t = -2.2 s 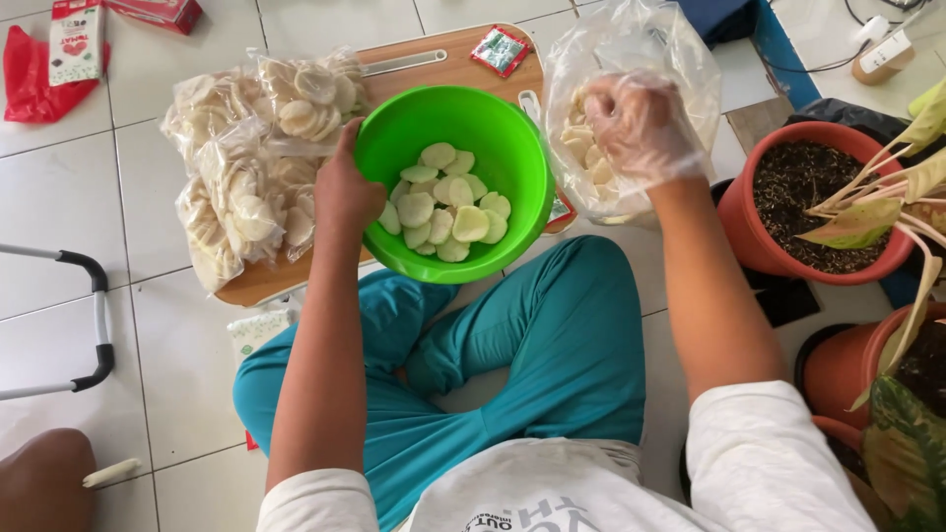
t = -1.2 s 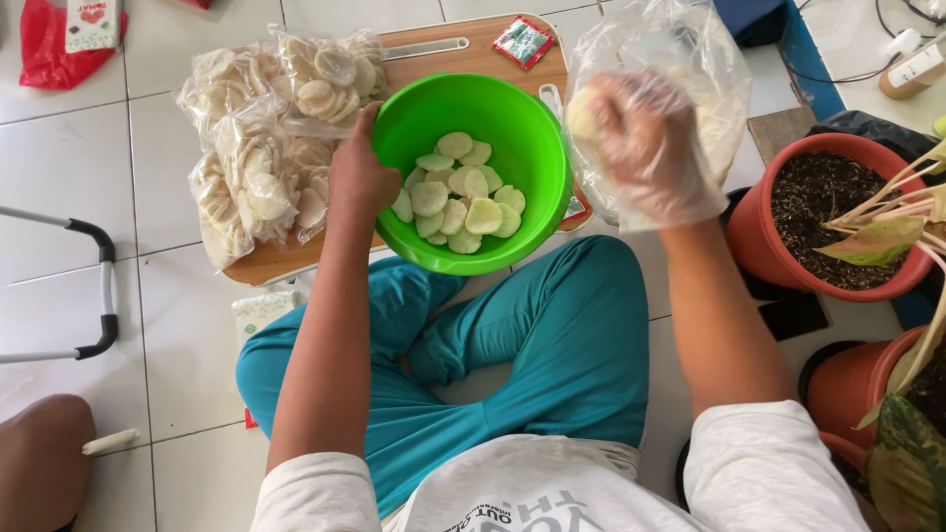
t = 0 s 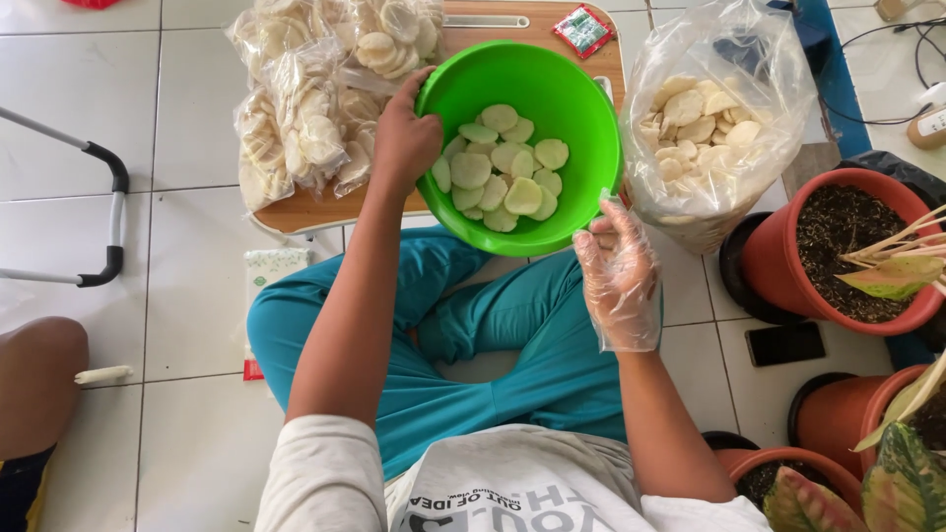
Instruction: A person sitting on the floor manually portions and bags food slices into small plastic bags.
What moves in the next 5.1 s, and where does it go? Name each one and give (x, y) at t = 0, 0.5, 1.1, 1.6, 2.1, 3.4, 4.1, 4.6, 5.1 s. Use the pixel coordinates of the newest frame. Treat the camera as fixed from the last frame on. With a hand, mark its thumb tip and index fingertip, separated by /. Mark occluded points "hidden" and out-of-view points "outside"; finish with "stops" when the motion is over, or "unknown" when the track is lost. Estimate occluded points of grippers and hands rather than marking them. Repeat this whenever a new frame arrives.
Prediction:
green plastic bowl: (517, 148) (492, 159) (492, 122) (508, 135) (511, 130) (511, 141) (516, 143) (523, 148) (523, 148)
red and green seasoning sachet: (608, 202) (608, 202) (608, 202) (602, 212) (585, 220) (647, 165) (676, 150) (558, 133) (578, 104)
left hand: (426, 125)/(431, 71) (394, 175)/(370, 109) (411, 170)/(358, 126) (428, 169)/(381, 152) (426, 175)/(379, 157) (500, 240)/(521, 223) (451, 223)/(493, 216) (551, 170)/(551, 164) (534, 110)/(532, 99)
right hand: (579, 241)/(599, 208) (586, 229)/(607, 178) (593, 251)/(605, 227) (585, 241)/(587, 221) (590, 243)/(586, 245) (633, 188)/(655, 191) (667, 176)/(687, 178) (553, 167)/(579, 158) (552, 126)/(559, 121)

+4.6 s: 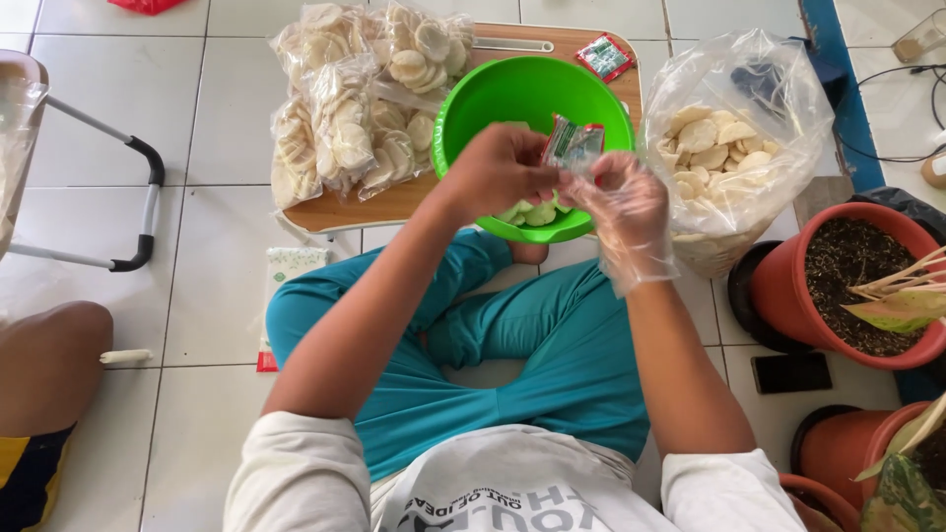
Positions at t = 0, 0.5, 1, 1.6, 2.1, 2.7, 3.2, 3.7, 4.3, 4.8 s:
red and green seasoning sachet: (573, 148) (595, 122) (580, 124) (566, 125) (548, 130) (509, 115) (588, 111) (553, 179) (512, 168) (537, 146)
left hand: (566, 178)/(566, 173) (553, 124)/(551, 114) (554, 125)/(554, 112) (541, 137)/(538, 129) (526, 147)/(523, 137) (492, 129)/(494, 120) (567, 116)/(566, 113) (534, 185)/(521, 185) (497, 178)/(479, 184) (522, 163)/(496, 160)
right hand: (567, 176)/(592, 170) (569, 137)/(576, 134) (558, 130)/(594, 153) (560, 130)/(579, 142) (541, 139)/(561, 135) (513, 122)/(519, 121) (582, 112)/(605, 120) (542, 187)/(557, 184) (512, 176)/(523, 170) (531, 144)/(542, 144)

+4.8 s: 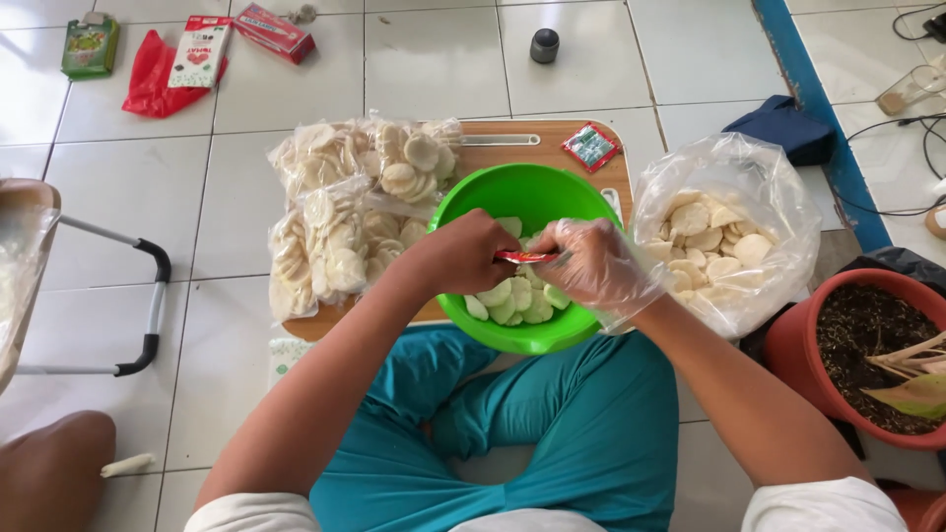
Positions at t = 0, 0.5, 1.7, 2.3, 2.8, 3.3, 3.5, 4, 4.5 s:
red and green seasoning sachet: (526, 257) (512, 195) (495, 237) (544, 293) (518, 252) (533, 217) (564, 234) (514, 239) (514, 239)
left hand: (513, 268)/(486, 267) (504, 209)/(480, 214) (484, 247)/(470, 249) (538, 301)/(531, 297) (517, 262)/(500, 258) (521, 228)/(508, 226) (549, 249)/(544, 239) (503, 256)/(499, 251) (501, 257)/(501, 245)
right hand: (520, 257)/(531, 255) (515, 198)/(530, 197) (494, 246)/(512, 239) (546, 295)/(562, 299) (520, 257)/(544, 261) (531, 219)/(552, 217) (569, 236)/(585, 235) (512, 233)/(533, 238) (524, 254)/(527, 247)

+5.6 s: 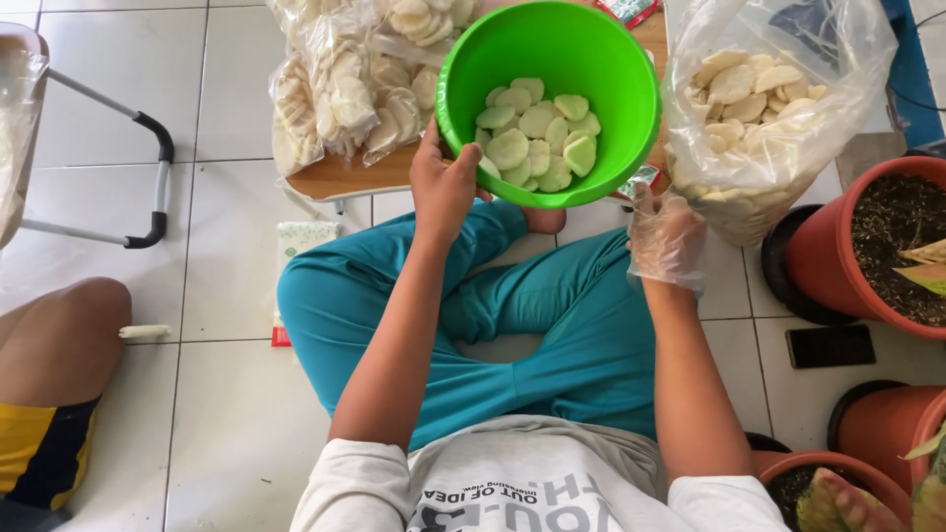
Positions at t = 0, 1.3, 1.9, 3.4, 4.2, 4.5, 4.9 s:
green plastic bowl: (548, 103) (510, 257) (515, 218) (517, 186) (511, 218) (519, 178) (512, 223)
left hand: (473, 143)/(443, 110) (416, 303)/(382, 249) (407, 292)/(360, 234) (414, 226)/(367, 158) (410, 241)/(378, 183) (411, 228)/(364, 161) (413, 248)/(376, 191)
right hand: (630, 187)/(644, 209) (597, 278)/(603, 277) (618, 267)/(617, 262) (615, 215)/(611, 200) (597, 231)/(597, 248) (623, 209)/(625, 216) (600, 248)/(599, 244)

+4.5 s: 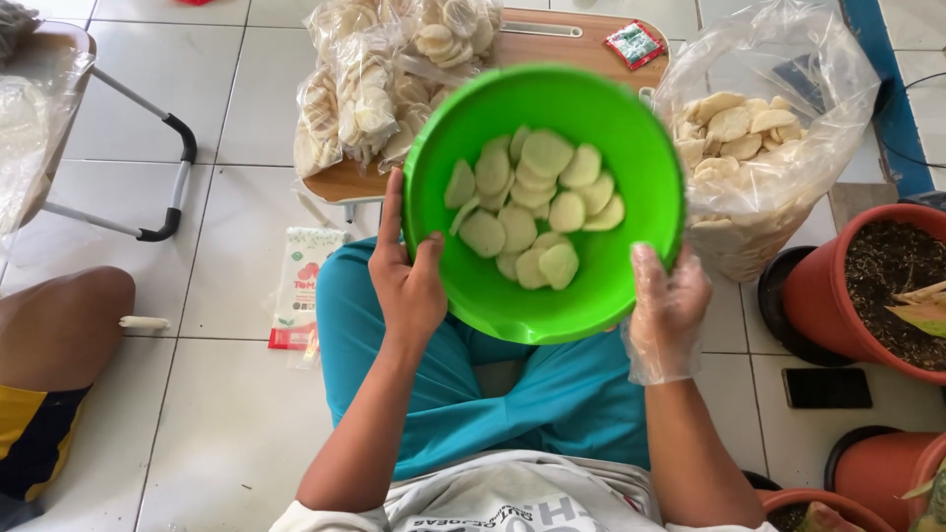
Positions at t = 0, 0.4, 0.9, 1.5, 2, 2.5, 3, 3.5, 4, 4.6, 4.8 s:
green plastic bowl: (542, 204) (531, 246) (534, 228) (532, 204) (551, 235) (565, 253) (562, 251) (570, 264) stops
left hand: (434, 245)/(395, 177) (433, 264)/(401, 207) (431, 260)/(394, 199) (435, 244)/(400, 178) (458, 257)/(431, 191) (470, 266)/(453, 200) (470, 278)/(447, 214) stops
right hand: (642, 240)/(642, 247) (616, 277)/(613, 273) (621, 269)/(625, 262) (634, 219)/(692, 179) (526, 277)/(549, 221) (513, 288)/(518, 229) (576, 247)/(550, 212) (566, 249)/(555, 238) (538, 301)/(555, 214) (552, 267)/(549, 213) (554, 269)/(530, 259)

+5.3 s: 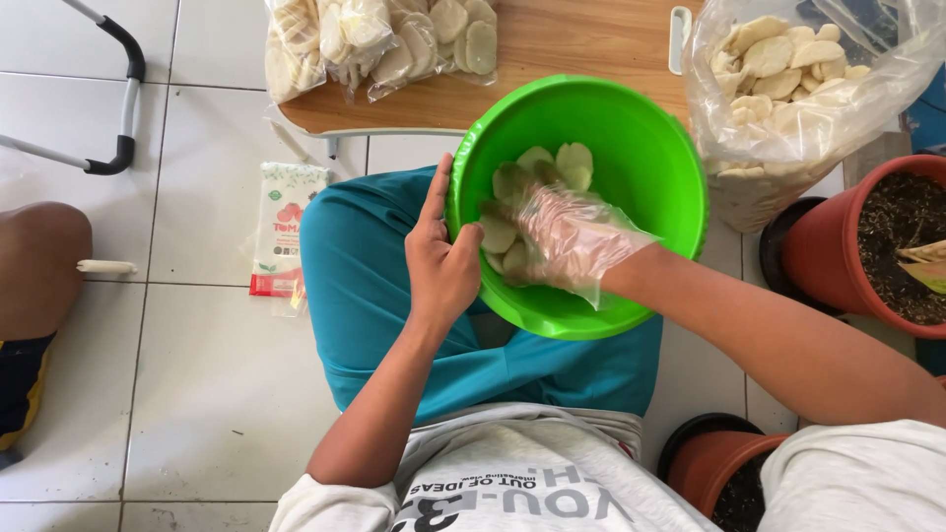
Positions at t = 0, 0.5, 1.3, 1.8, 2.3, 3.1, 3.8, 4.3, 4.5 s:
green plastic bowl: (576, 205) (572, 192) (566, 97) (564, 75) (568, 61) (569, 56) (531, 103) stops
left hand: (467, 230)/(443, 157) (460, 217)/(431, 143) (465, 131)/(427, 68) (441, 132)/(434, 96) (482, 213)/(488, 205) (483, 219)/(485, 208) (400, 247)/(398, 221) (313, 318)/(285, 319) (279, 329)/(281, 333)
right hand: (511, 276)/(483, 208) (575, 208)/(539, 171) (597, 178)/(594, 164) (542, 186)/(541, 168) (528, 174)/(533, 157) (624, 98)/(608, 96) (632, 82)/(627, 64) unknown

